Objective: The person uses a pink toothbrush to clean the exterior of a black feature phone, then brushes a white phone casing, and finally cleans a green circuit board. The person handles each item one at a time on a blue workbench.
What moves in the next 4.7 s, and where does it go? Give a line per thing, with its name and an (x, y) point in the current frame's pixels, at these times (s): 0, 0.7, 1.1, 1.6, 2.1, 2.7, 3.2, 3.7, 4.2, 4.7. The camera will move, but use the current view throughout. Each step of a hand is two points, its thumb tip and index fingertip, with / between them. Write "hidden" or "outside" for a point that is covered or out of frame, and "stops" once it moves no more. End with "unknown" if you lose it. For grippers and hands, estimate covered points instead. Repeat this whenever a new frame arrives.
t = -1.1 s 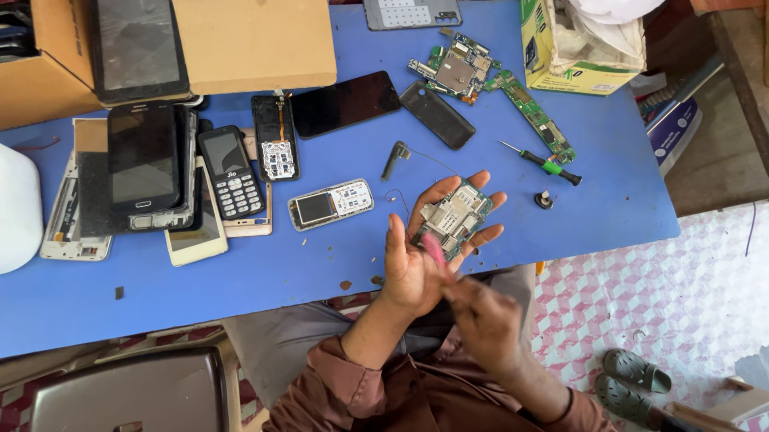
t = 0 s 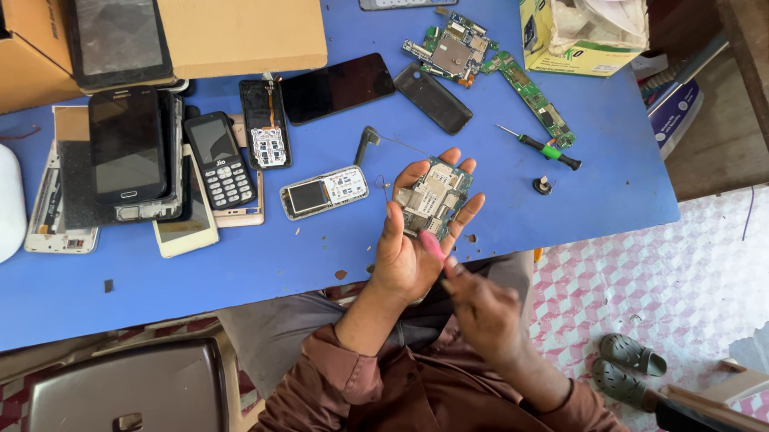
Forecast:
pink toothbrush: (440, 254) (460, 230) (474, 226) (459, 250) (490, 243) (535, 212) (482, 230) (519, 211) (481, 222) (485, 222)
phone circuit board with silver shields and attached wire: (434, 200) (442, 206) (451, 210) (452, 208) (446, 204) (443, 207) (447, 208) (447, 207) (442, 215) (460, 228)
left hand: (386, 209)/(426, 167) (398, 209)/(434, 171) (418, 213)/(443, 174) (419, 210)/(442, 171) (410, 205)/(435, 163) (418, 203)/(431, 169) (424, 204)/(436, 166) (422, 208)/(443, 169) (400, 198)/(452, 173) (414, 217)/(481, 186)
right hand: (455, 286)/(452, 260) (474, 258)/(476, 236) (475, 259)/(475, 247) (477, 279)/(482, 255) (484, 267)/(491, 258) (521, 247)/(530, 223) (489, 262)/(488, 255) (508, 252)/(510, 234) (489, 261)/(482, 231) (494, 263)/(489, 239)

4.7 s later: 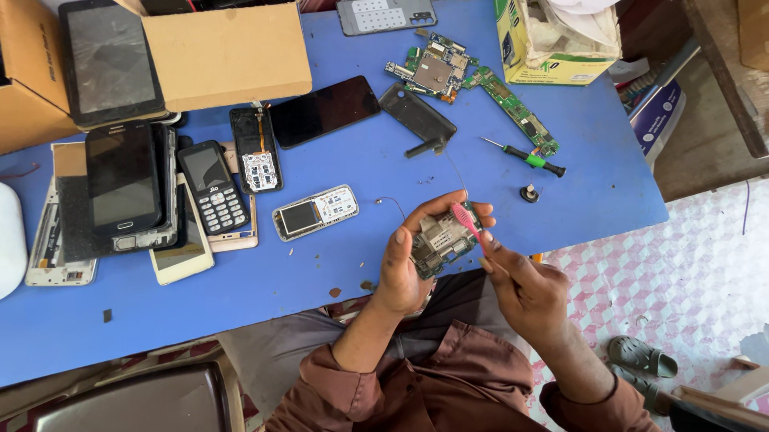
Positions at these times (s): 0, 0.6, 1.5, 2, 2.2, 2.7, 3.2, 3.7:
pink toothbrush: (473, 229) (440, 261) (434, 255) (435, 268) (434, 267) (446, 244) (484, 212) (446, 231)
phone circuit board with silver shields and attached wire: (445, 238) (449, 240) (441, 232) (432, 225) (425, 220) (431, 224) (429, 223) (434, 227)
left hand: (398, 230)/(463, 195) (388, 227)/(456, 201) (365, 222)/(458, 192) (359, 215)/(436, 184) (355, 213)/(422, 181) (371, 214)/(430, 191) (376, 209)/(425, 188) (395, 211)/(438, 186)
right hand: (485, 269)/(479, 245) (488, 283)/(476, 274) (451, 290)/(447, 262) (454, 295)/(445, 268) (450, 296)/(447, 275) (464, 272)/(465, 262) (511, 242)/(509, 228) (480, 258)/(473, 247)

